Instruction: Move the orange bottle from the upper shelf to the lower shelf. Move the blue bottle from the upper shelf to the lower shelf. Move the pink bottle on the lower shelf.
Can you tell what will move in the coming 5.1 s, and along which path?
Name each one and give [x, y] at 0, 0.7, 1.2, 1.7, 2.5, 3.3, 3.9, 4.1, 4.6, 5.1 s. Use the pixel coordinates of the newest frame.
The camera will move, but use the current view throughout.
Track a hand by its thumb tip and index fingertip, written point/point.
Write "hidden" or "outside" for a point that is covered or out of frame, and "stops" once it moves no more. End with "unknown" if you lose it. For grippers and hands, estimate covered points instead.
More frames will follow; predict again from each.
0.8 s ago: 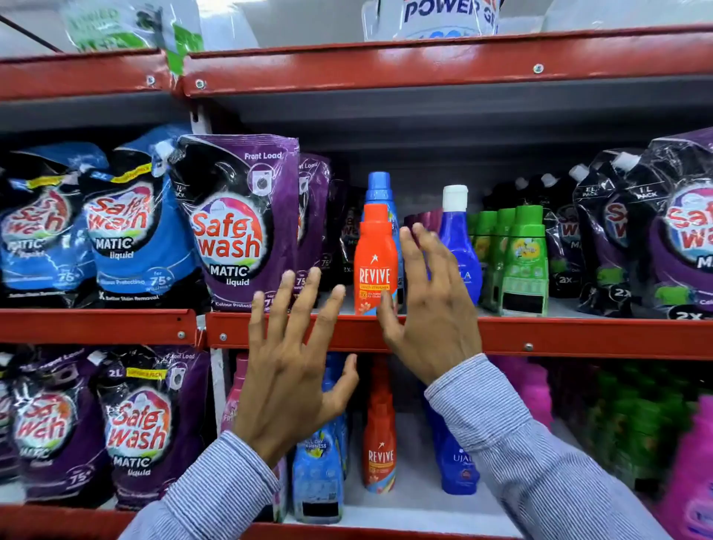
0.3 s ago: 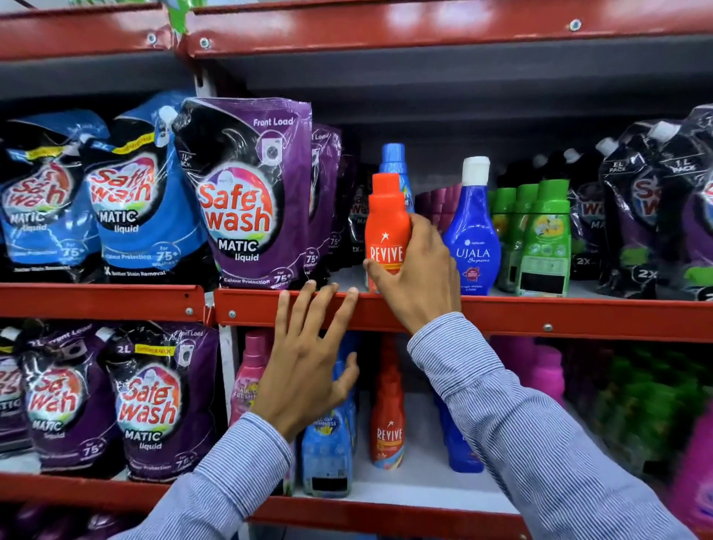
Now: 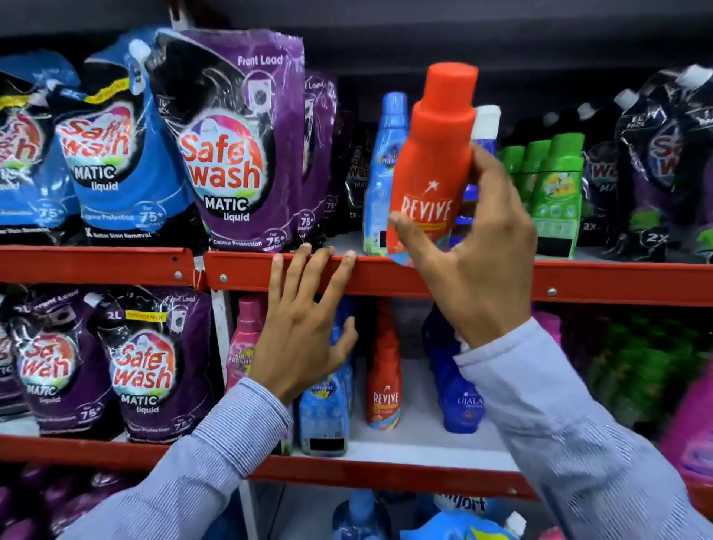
orange Revive bottle: [432, 167] [390, 412] [387, 418] stops
dark blue Ujala bottle with white cap: [481, 167] [481, 167] [481, 167] [481, 167] [512, 165] [488, 405] [473, 410] stops
pink Vanish bottle: [693, 429] [693, 429] [693, 429] [693, 429] [693, 429] [693, 429] [693, 429] [693, 429] [693, 429] outside
left hand: [349, 319]/[345, 253] [347, 315]/[345, 251] [350, 318]/[344, 252] [409, 318]/[405, 244] [417, 321]/[417, 250] [420, 314]/[414, 254] [423, 319]/[412, 255] [439, 341]/[424, 266] outside/[558, 466] outside/[526, 478]
right hand: [397, 211]/[464, 150] [373, 440]/[402, 400] [383, 421]/[410, 380] [457, 260]/[490, 198] [467, 211]/[546, 133] [461, 439]/[506, 383] [446, 442]/[492, 392] [468, 443]/[509, 392] [622, 472]/[686, 435] [666, 453]/outside

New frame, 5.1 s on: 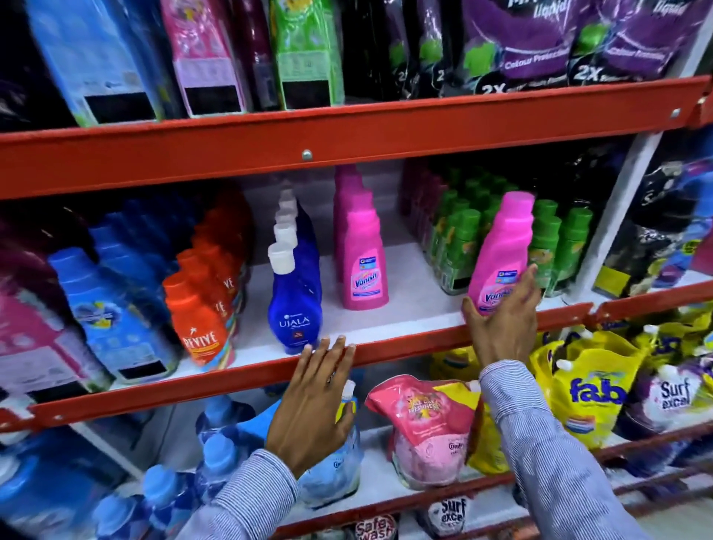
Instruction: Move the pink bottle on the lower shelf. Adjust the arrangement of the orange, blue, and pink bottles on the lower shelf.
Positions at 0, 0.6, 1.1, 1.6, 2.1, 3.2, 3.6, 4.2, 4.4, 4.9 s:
pink Vanish bottle: [502, 256] [376, 269] [371, 273] stops
left hand: [352, 409]/[349, 350] [332, 405]/[334, 350] [320, 406]/[320, 349] [187, 381]/[176, 349] [199, 367]/[180, 329] [245, 364]/[242, 328] [275, 353]/[272, 315] [277, 352]/[264, 319] [294, 347]/[295, 327] [365, 337]/[347, 302]
right hand: [466, 300]/[534, 269] [350, 317]/[402, 270] [347, 316]/[405, 272] [229, 355]/[227, 326] [227, 350]/[221, 330] [308, 337]/[307, 323] [320, 327]/[320, 305] [337, 330]/[335, 309] [383, 321]/[380, 309] [400, 314]/[395, 298]

